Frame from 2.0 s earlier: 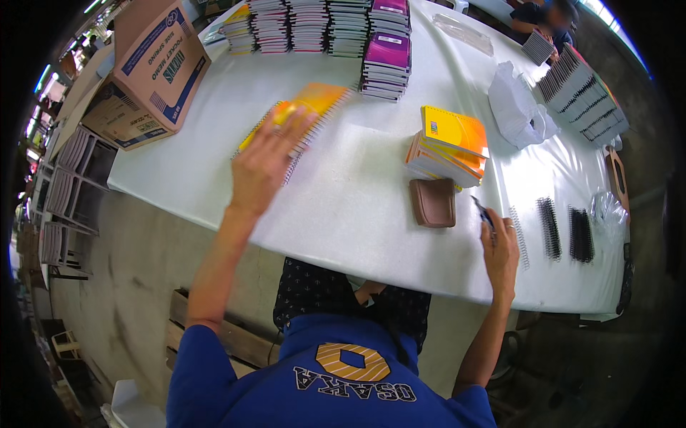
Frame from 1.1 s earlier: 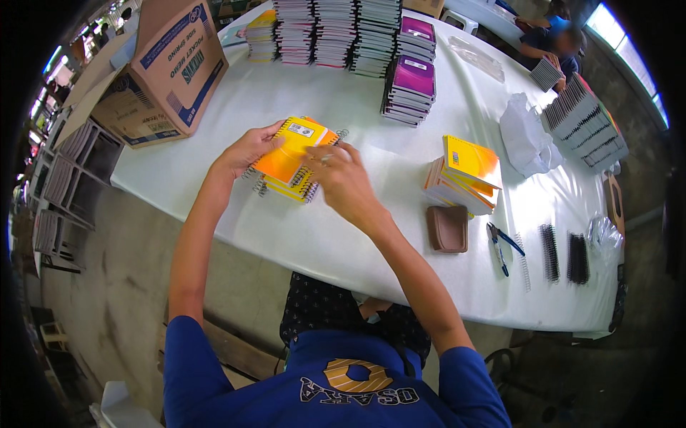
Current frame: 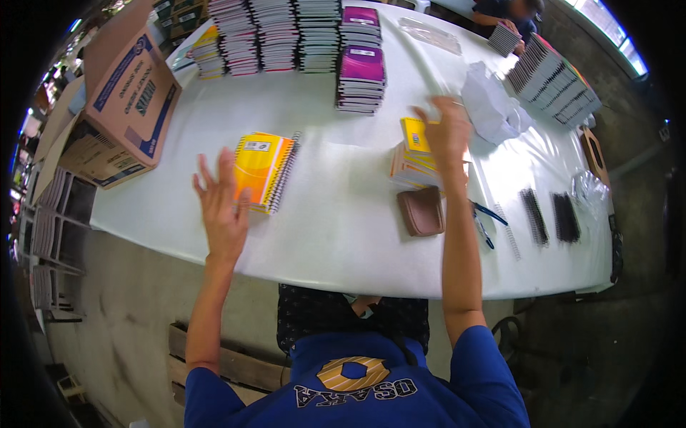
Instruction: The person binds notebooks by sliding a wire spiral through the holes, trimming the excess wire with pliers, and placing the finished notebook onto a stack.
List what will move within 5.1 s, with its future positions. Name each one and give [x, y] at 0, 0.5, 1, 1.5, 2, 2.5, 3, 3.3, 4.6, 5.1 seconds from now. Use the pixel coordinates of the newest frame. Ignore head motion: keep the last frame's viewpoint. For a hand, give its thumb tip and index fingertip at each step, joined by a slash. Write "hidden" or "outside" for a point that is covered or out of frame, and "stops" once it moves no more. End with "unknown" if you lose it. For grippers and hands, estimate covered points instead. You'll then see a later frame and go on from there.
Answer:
yellow-orange notebook: [420, 137] [453, 150] [373, 235] [377, 230] [367, 227] [367, 227] [361, 238] [367, 245] [361, 232] [373, 236]
brown rubber pad: [421, 211] [421, 211] [421, 211] [421, 211] [421, 211] [421, 211] [418, 213] [421, 219] [400, 229] [395, 221]
black wire spiral: [507, 230] [507, 230] [507, 230] [508, 222] [444, 239] [441, 238] [430, 249] [441, 265] [420, 253] [414, 247]
left hand: [244, 186]/[230, 152] [371, 180]/[341, 127] [381, 235]/[356, 169] [402, 238]/[421, 201] [403, 242]/[408, 210] [404, 240]/[418, 208] [394, 264]/[407, 237] [375, 252]/[404, 207] [360, 243]/[372, 198] [368, 237]/[350, 172]
right hand: [413, 109]/[430, 101] [480, 151]/[480, 156] [385, 242]/[387, 232] [502, 211]/[504, 207] [418, 234]/[417, 227] [425, 234]/[425, 220] [439, 238]/[426, 227] [428, 245]/[421, 221] [416, 237]/[387, 220] [402, 230]/[385, 217]

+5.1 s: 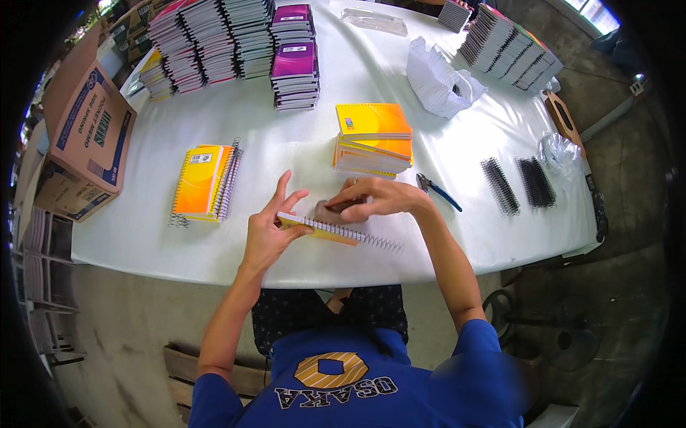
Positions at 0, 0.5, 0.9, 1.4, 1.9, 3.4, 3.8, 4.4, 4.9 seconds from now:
yellow-orange notebook: [318, 229] [329, 229] [330, 229] [313, 205] [318, 198] [198, 177] stops
yellow-orange notebook: [373, 119] [373, 119] [373, 119] [373, 119] [373, 119] [385, 122] [324, 228] [319, 233] [317, 226]
blue-handled pliers: [434, 189] [434, 189] [434, 189] [426, 190] [346, 244] [440, 204] stops
brown rubber pad: [341, 211] [339, 209] [346, 195] [361, 192] stops
black wire spiral: [353, 234] [344, 225] [337, 219] [319, 211] [326, 197] hidden hidden hidden hidden
black wire spiral: hidden hidden hidden hidden hidden hidden hidden [499, 183] [431, 189]
left hand: [315, 231]/[286, 170] [317, 231]/[291, 176] [312, 224]/[310, 189] [314, 237]/[315, 202] [321, 222]/[311, 184] [300, 193]/[261, 139] [312, 229]/[280, 178] [356, 246]/[366, 211] [360, 238]/[364, 198]
right hand: [346, 219]/[331, 209] [345, 214]/[325, 207] [350, 211]/[344, 191] [421, 211]/[440, 188] [347, 261]/[346, 228] [414, 130]/[418, 131] [345, 238]/[347, 224] [476, 174]/[475, 164] [429, 195]/[426, 180]

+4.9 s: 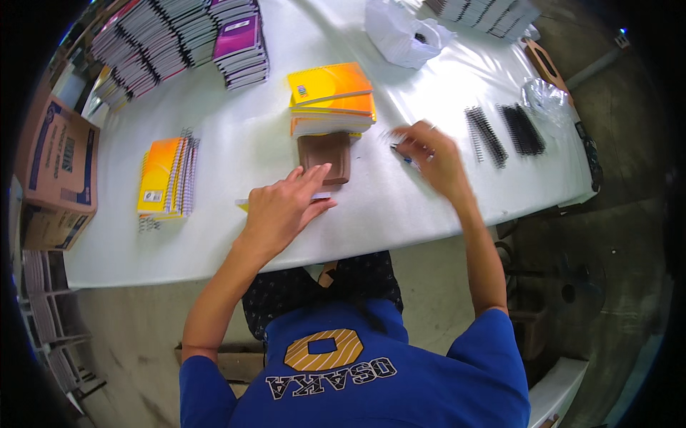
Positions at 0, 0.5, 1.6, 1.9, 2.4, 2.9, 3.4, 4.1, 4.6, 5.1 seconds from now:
yellow-orange notebook: [285, 200] [291, 197] [294, 217] [294, 211] [291, 208] [295, 204] [300, 204] [240, 149] [286, 167] [287, 163]
blue-handled pliers: [407, 156] [407, 156] [407, 156] [407, 156] [407, 156] [407, 156] [407, 156] [407, 156] [361, 178] [305, 211]
brown rubber pad: [325, 157] [325, 157] [339, 162] [352, 195] [318, 192] [311, 185] [306, 183] [332, 164] stops
black wire spiral: [403, 143] [363, 189] [365, 222] [368, 213] [349, 210] [333, 204] [319, 198] [241, 144] [295, 165] [291, 160]
left hand: [329, 206]/[328, 163] [331, 203]/[332, 165] [311, 233]/[308, 165] [316, 221]/[312, 152] [296, 218]/[294, 154] [293, 210]/[255, 145] [289, 207]/[251, 146] [238, 178]/[240, 141] [291, 192]/[279, 155] [285, 189]/[273, 152]
right hand: [402, 150]/[396, 134] [350, 194]/[344, 184] [341, 185]/[336, 163] [351, 201]/[328, 185] [345, 200]/[313, 186] [330, 187]/[303, 181] [311, 187]/[285, 178] [357, 178]/[354, 143] [362, 200]/[362, 166] [307, 230]/[306, 211]

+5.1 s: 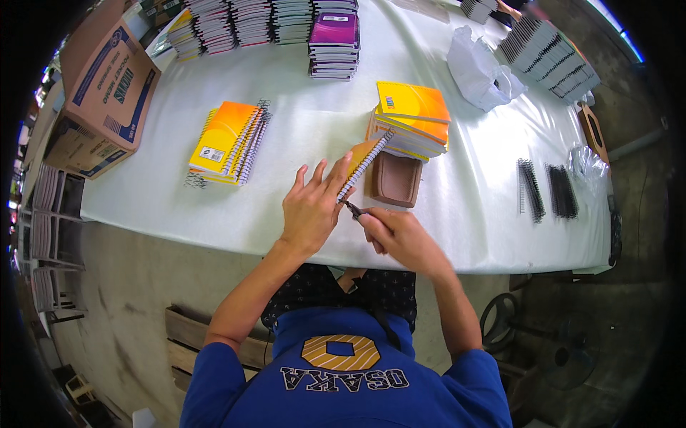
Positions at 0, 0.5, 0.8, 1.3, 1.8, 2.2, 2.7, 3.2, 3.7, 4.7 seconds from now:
yellow-orange notebook: [357, 166] [221, 101] [226, 91] [225, 138] stops
yellow-orange notebook: [413, 102] [413, 102] [413, 102] [413, 102] [421, 104] [435, 107] [352, 205] [351, 203] [348, 202] [346, 208]
blue-handled pliers: [362, 216] [465, 184] [471, 193] stops
black wire spiral: [364, 165] [210, 85] [196, 84] hidden hidden hidden hidden hidden hidden hidden
black wire spiral: [522, 187] [522, 187] [522, 187] [522, 187] [522, 187] [522, 187] [522, 187] [523, 187] [457, 189] [413, 223]
left hand: [349, 189]/[351, 151] [196, 122]/[206, 84] [177, 107]/[211, 75] [215, 121]/[224, 113] [201, 118]/[185, 91] [345, 132]/[318, 84] [349, 199]/[324, 134] [373, 213]/[396, 180] [378, 214]/[390, 174] [380, 226]/[399, 192]
right hand: [361, 234]/[362, 216] [432, 177]/[445, 146] [238, 118]/[237, 81] [274, 129]/[281, 115] [447, 98]/[463, 97] [464, 124]/[463, 124] [385, 216]/[387, 206] [518, 173]/[523, 172] [464, 199]/[450, 177] [411, 218]/[409, 213]

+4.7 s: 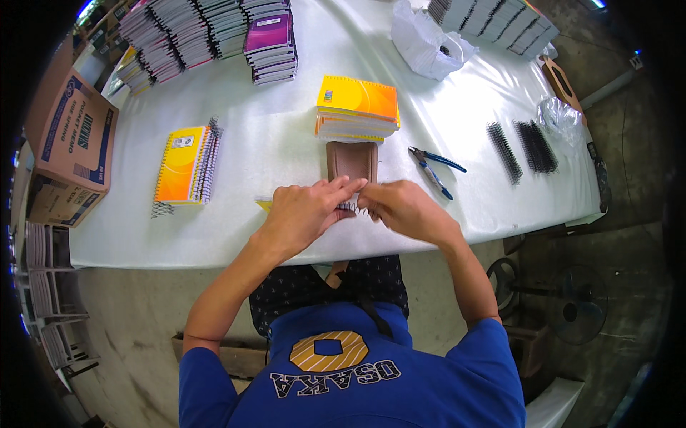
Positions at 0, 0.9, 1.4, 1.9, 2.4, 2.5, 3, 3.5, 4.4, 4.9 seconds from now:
yellow-orange notebook: [305, 204] [304, 202] [304, 199] [304, 199] [308, 197] [305, 199] [256, 155] [311, 175] [192, 129] [186, 153]
blue-handled pliers: [432, 167] [432, 167] [432, 167] [432, 167] [432, 167] [432, 167] [432, 167] [381, 205] [431, 150] [452, 158]
brown rubber pad: [352, 164] [359, 190] [341, 191] [316, 179] [310, 177] [303, 184] [350, 163] stops
black wire spiral: [370, 207] [375, 203] [352, 202] [329, 200] [317, 192] [316, 198] [247, 149] [323, 176] [188, 136] hidden
left hand: [343, 215]/[356, 177] [322, 213]/[317, 153] [303, 214]/[304, 148] [300, 201]/[277, 140] [299, 200]/[270, 141] [299, 201]/[268, 142] [256, 179]/[252, 141] [325, 199]/[311, 166] [214, 164]/[193, 124] [210, 194]/[190, 152]
right hand: [374, 202]/[370, 196] [377, 202]/[344, 181] [360, 201]/[328, 181] [350, 189]/[319, 176] [332, 190]/[313, 175] [324, 188]/[309, 174] [358, 191]/[356, 155] [385, 214]/[385, 188] [436, 159]/[436, 149] [390, 90]/[403, 104]

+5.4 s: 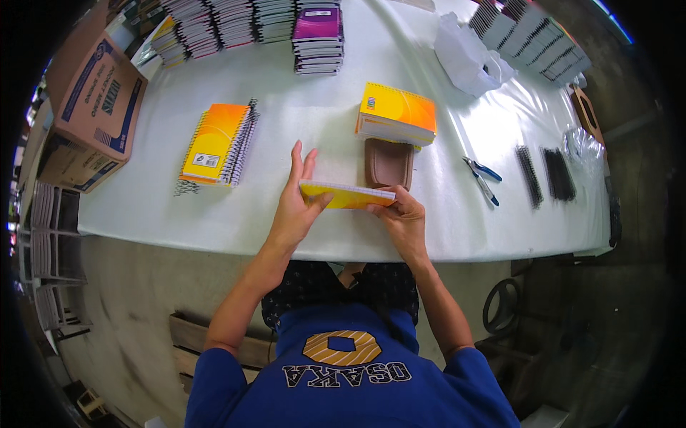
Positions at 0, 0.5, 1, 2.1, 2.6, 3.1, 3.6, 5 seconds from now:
yellow-orange notebook: [346, 195] [349, 193] [348, 191] [343, 188] [342, 191] [348, 213] [350, 210] [341, 203]
brown rubber pad: [389, 164] [389, 164] [389, 164] [389, 164] [389, 164] [411, 174] [402, 200] [357, 191]
black wire spiral: hidden hidden [528, 171] [413, 194] [400, 201] [414, 234] [410, 224] [373, 207]
left hand: [339, 193]/[299, 141] [380, 206]/[388, 163] [379, 203]/[384, 165] [382, 201]/[384, 163] [378, 210]/[386, 186] [364, 220]/[384, 163] [364, 220]/[376, 157] [341, 211]/[319, 137]
right hand: [371, 204]/[377, 193] [396, 202]/[399, 183] [523, 157]/[528, 156] [404, 202]/[402, 187] [397, 202]/[396, 191] [409, 203]/[399, 175] [420, 210]/[385, 189] [373, 188]/[351, 180]

